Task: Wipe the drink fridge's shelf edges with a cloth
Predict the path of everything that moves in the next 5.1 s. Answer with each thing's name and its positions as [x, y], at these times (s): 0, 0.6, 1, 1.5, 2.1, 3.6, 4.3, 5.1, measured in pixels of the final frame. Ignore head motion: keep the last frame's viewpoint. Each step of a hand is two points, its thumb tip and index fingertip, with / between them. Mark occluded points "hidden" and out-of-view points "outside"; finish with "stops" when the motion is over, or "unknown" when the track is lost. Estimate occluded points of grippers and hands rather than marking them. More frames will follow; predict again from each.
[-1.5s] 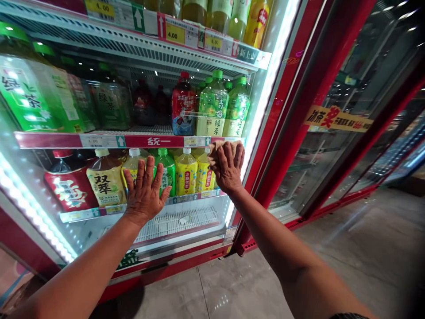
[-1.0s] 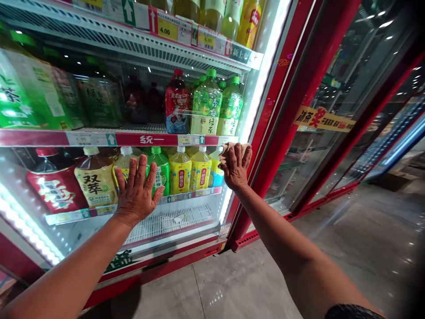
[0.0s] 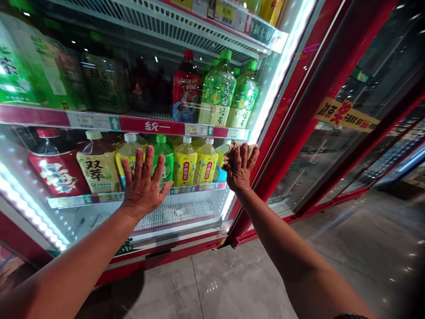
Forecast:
beige cleaning cloth: [239, 154] [215, 169] [195, 169] [178, 163] [134, 149] outside [13, 189] [75, 186]
left hand: [172, 182]/[164, 156] [165, 193]/[161, 170] [153, 195]/[152, 174] [140, 197]/[143, 176] [112, 199]/[114, 178] outside [10, 221]/outside [42, 206]/outside
right hand: [227, 168]/[236, 152] [207, 176]/[208, 160] [189, 178]/[184, 164] [166, 178]/[156, 163] [125, 176]/[105, 158] outside [12, 218]/outside [83, 205]/[32, 205]

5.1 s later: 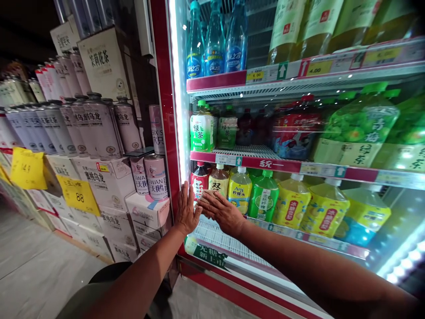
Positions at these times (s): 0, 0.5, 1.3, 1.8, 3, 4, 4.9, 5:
beige cleaning cloth: [211, 198] [223, 202] [260, 211] [289, 212] [378, 233] [420, 278] [368, 276] [364, 268]
left hand: [201, 207]/[191, 186] [205, 208]/[200, 189] [226, 217]/[224, 201] [227, 221]/[231, 209] [235, 228]/[234, 211] [236, 230]/[237, 211] [235, 235]/[233, 216] [234, 237]/[233, 217]
right hand: [212, 213]/[196, 204] [227, 216]/[211, 205] [264, 227]/[249, 214] [282, 230]/[274, 215] [347, 244]/[356, 223] [385, 278]/[417, 266] [345, 276]/[360, 263] [337, 270]/[350, 258]

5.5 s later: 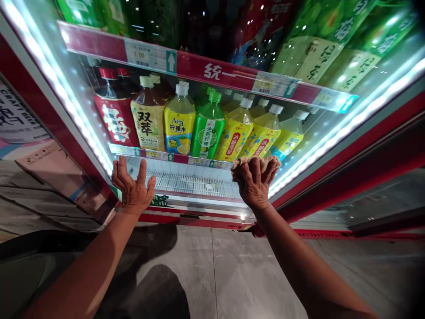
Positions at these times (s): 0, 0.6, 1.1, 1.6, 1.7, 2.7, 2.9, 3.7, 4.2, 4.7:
beige cleaning cloth: [255, 167] [222, 171] [193, 159] [157, 145] [152, 149] [74, 119] [77, 138] [111, 176] [132, 175] [153, 168]
left hand: [155, 179]/[146, 160] [147, 177]/[141, 160] [136, 176]/[130, 160] [123, 176]/[119, 160] [122, 175]/[120, 161] [94, 178]/[85, 161] [93, 182]/[79, 166] [111, 193]/[92, 177] [120, 187]/[108, 171] [137, 185]/[126, 168]
right hand: [238, 179]/[242, 167] [214, 178]/[207, 167] [191, 173]/[174, 162] [163, 167]/[136, 156] [156, 168]/[128, 158] [84, 148]/[37, 131] [85, 159]/[47, 149] [113, 188]/[91, 179] [136, 186]/[113, 179] [157, 185]/[135, 177]

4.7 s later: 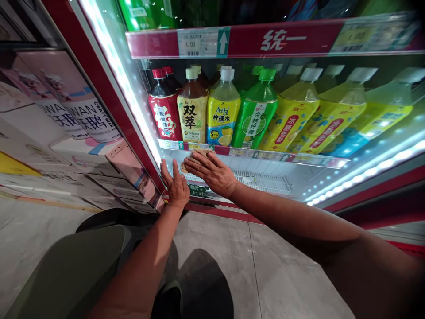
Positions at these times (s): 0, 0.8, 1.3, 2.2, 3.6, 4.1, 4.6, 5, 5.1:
beige cleaning cloth: [198, 160] [243, 165] [264, 176] [300, 179] [355, 177] [321, 187] [297, 206] [309, 188] [311, 186]
left hand: [183, 176]/[174, 161] [209, 180]/[197, 162] [218, 181]/[203, 162] [217, 180]/[208, 161] [222, 180]/[218, 165] [221, 180]/[218, 166] [215, 189]/[212, 173] stops
right hand: [202, 176]/[184, 168] [242, 179]/[228, 171] [262, 185]/[250, 176] [288, 188]/[285, 178] [332, 185]/[365, 176] [306, 191]/[333, 187] [296, 202]/[316, 206] [298, 189]/[328, 186] [297, 189]/[325, 183]

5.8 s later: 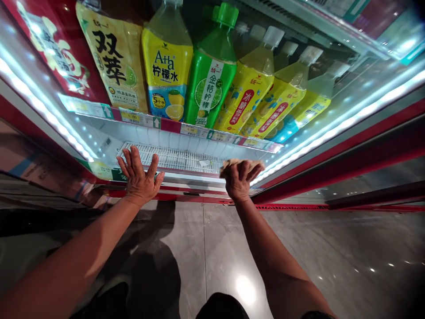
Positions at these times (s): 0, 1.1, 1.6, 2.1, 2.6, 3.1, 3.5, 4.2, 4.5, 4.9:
beige cleaning cloth: [240, 167] [207, 170] [185, 173] [164, 172] [134, 158] [79, 119] [47, 113] [99, 170] [118, 182] [146, 184]
left hand: [163, 174]/[156, 152] [158, 179]/[155, 159] [125, 165]/[100, 143] [116, 165]/[93, 147] [105, 167]/[82, 150] [96, 174]/[80, 154] [89, 180]/[72, 161] [97, 186]/[77, 170] [104, 188]/[82, 171] [114, 189]/[89, 171]
right hand: [224, 175]/[225, 166] [204, 183]/[193, 176] [186, 183]/[172, 178] [167, 181]/[147, 177] [140, 170]/[109, 163] [92, 154]/[45, 137] [66, 151]/[17, 132] [102, 185]/[84, 178] [121, 188]/[105, 187] [148, 190]/[129, 188]

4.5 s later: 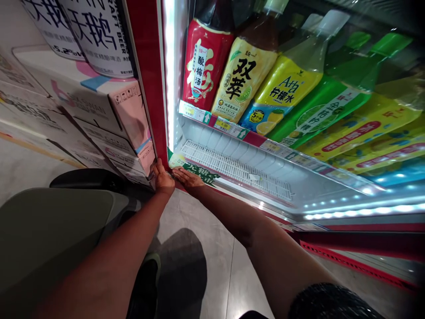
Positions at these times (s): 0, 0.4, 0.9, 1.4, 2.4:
beige cleaning cloth: [181, 173] [203, 182] [224, 191] [254, 201] [330, 229]
left hand: [170, 175]/[160, 156] [176, 178]/[164, 158] [187, 181]/[183, 160] [191, 185]/[194, 164] [203, 185]/[195, 163]
right hand: [183, 178]/[171, 173] [203, 187]/[190, 181] [226, 196]/[214, 190] [256, 209]/[245, 202] [336, 220]/[340, 217]

